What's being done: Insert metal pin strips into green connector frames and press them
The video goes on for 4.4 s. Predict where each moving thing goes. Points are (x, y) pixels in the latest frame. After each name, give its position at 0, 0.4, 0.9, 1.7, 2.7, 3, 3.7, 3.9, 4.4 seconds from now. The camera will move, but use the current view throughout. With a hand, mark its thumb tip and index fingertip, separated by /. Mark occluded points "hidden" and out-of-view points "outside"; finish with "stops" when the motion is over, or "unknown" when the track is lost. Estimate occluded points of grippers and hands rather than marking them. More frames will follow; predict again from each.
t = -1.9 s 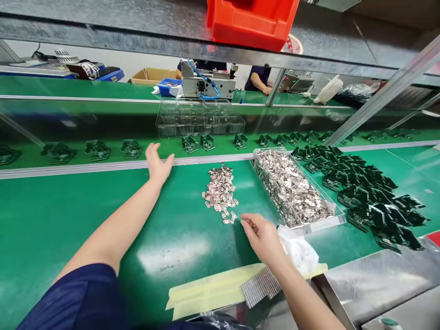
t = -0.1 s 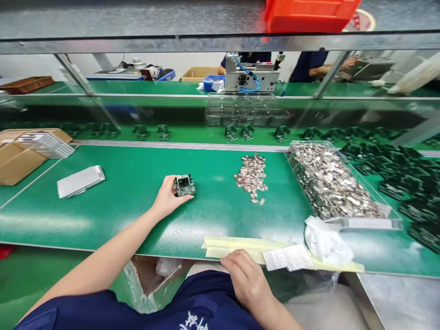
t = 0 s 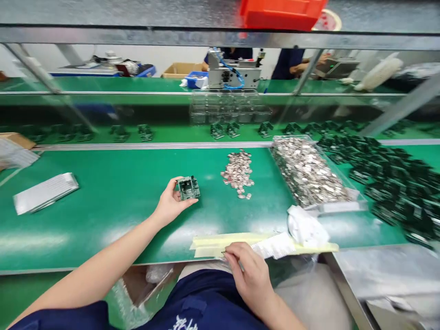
green connector frame: (188, 189) (282, 220) (281, 230) (280, 235) (299, 234) stops
small metal clip: (224, 252) (303, 240) (283, 238) hidden hidden hidden hidden hidden hidden
left hand: (193, 200)/(182, 183) (284, 235)/(277, 209) (280, 241)/(283, 220) (274, 237)/(275, 224) (304, 239)/(289, 223) (302, 242)/(289, 225) (306, 246)/(294, 229) (301, 247)/(295, 228) (299, 242)/(295, 225)
right hand: (230, 254)/(220, 253) (305, 246)/(307, 241) (286, 240)/(299, 231) (282, 241)/(280, 241) (276, 259)/(270, 266) (272, 257)/(262, 268) (267, 259)/(259, 264) (270, 259)/(260, 268) (277, 265)/(274, 272)

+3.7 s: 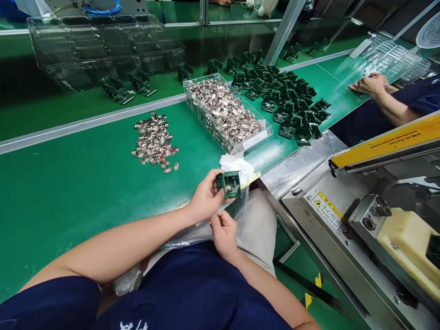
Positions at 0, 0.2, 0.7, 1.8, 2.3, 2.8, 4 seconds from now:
green connector frame: (228, 184) (229, 185) (228, 182) (230, 186) (242, 194) (243, 195) outside
green connector frame: (434, 250) (434, 250) (434, 250) (434, 250) (434, 250) (434, 250) outside
left hand: (234, 188)/(226, 176) (234, 190)/(227, 175) (231, 186)/(227, 172) (227, 190)/(226, 176) (243, 194)/(239, 181) (250, 198)/(241, 183) outside
right hand: (212, 214)/(208, 221) (215, 212)/(210, 223) (223, 212)/(222, 219) (232, 188)/(234, 190) (247, 207)/(256, 183) (244, 209)/(255, 187) outside

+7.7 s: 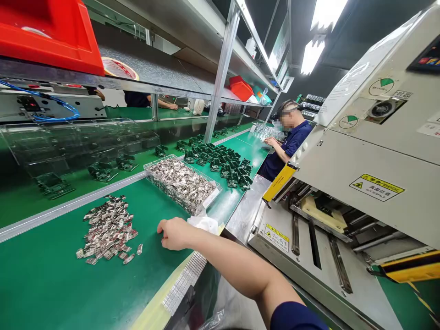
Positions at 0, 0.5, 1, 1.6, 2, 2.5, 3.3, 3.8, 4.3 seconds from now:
green connector frame: hidden hidden (166, 245) (170, 252) (168, 253) (166, 255) (165, 258) (170, 255) (187, 249)
small metal clip: hidden (185, 236) (179, 252) (176, 254) hidden hidden hidden hidden hidden
right hand: (164, 243)/(158, 238) (182, 242)/(181, 236) (185, 249)/(180, 253) (178, 252)/(177, 257) (175, 256)/(174, 257) (171, 257)/(172, 257) (168, 257)/(172, 259) (201, 253)/(202, 252) (189, 276)/(191, 295)

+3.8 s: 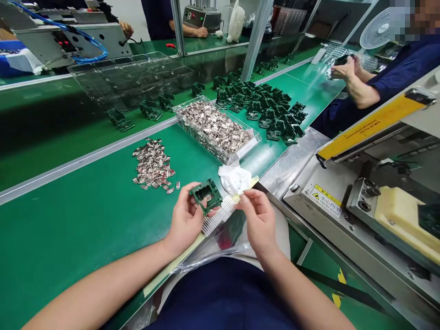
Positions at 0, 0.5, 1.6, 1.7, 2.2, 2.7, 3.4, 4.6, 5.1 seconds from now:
green connector frame: (430, 223) (430, 223) (430, 223) (430, 223) (430, 223) (430, 223) outside (296, 210) (127, 116)
green connector frame: (206, 196) (222, 194) (222, 192) (224, 193) (226, 195) (231, 199) outside hidden hidden
left hand: (210, 199)/(201, 188) (229, 196)/(215, 189) (224, 195)/(216, 184) (223, 196)/(216, 185) (223, 200)/(220, 187) (230, 203)/(227, 189) outside (304, 219)/(315, 200) (129, 119)/(120, 105)
right hand: (238, 201)/(238, 200) (224, 216)/(225, 229) (235, 220)/(236, 226) (241, 211)/(238, 213) (230, 195)/(229, 202) (240, 203)/(244, 186) outside unknown

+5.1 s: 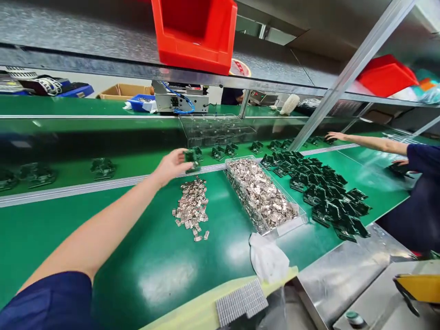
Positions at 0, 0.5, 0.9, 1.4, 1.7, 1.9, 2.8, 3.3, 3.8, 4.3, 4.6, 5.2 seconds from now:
green connector frame: (192, 159) (181, 156) stops
green connector frame: (103, 168) (103, 168) (110, 165) (125, 216) (124, 215) (127, 219) (182, 226) (200, 241) (209, 263) (212, 269) (210, 275) (210, 287)
small metal clip: hidden hidden hidden (206, 218) (207, 218) (213, 219) hidden hidden (221, 279) (217, 276) hidden hidden
left hand: (194, 166)/(192, 153) (149, 160)/(135, 150) (118, 166)/(103, 159) (128, 231)/(104, 206) (130, 234)/(117, 197) (130, 230)/(122, 204) (194, 245)/(178, 223) (208, 260)/(196, 234) (210, 282)/(206, 249) (209, 280)/(210, 256) (209, 279)/(208, 259) (211, 290)/(208, 267)

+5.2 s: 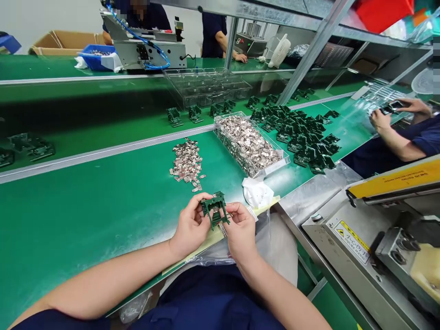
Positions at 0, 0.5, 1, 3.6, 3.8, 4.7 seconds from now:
green connector frame: hidden outside outside (145, 118) stops
green connector frame: (215, 210) (307, 245) outside hidden hidden hidden
green connector frame: (33, 147) (33, 147) (33, 147) (33, 147) (33, 147) (92, 170)
left hand: (217, 211)/(212, 200) (318, 257)/(301, 230) outside (155, 122)/(142, 112) (150, 125)/(135, 114) (104, 169)/(87, 160)
right hand: (219, 210)/(225, 211) (317, 264)/(330, 246) unknown

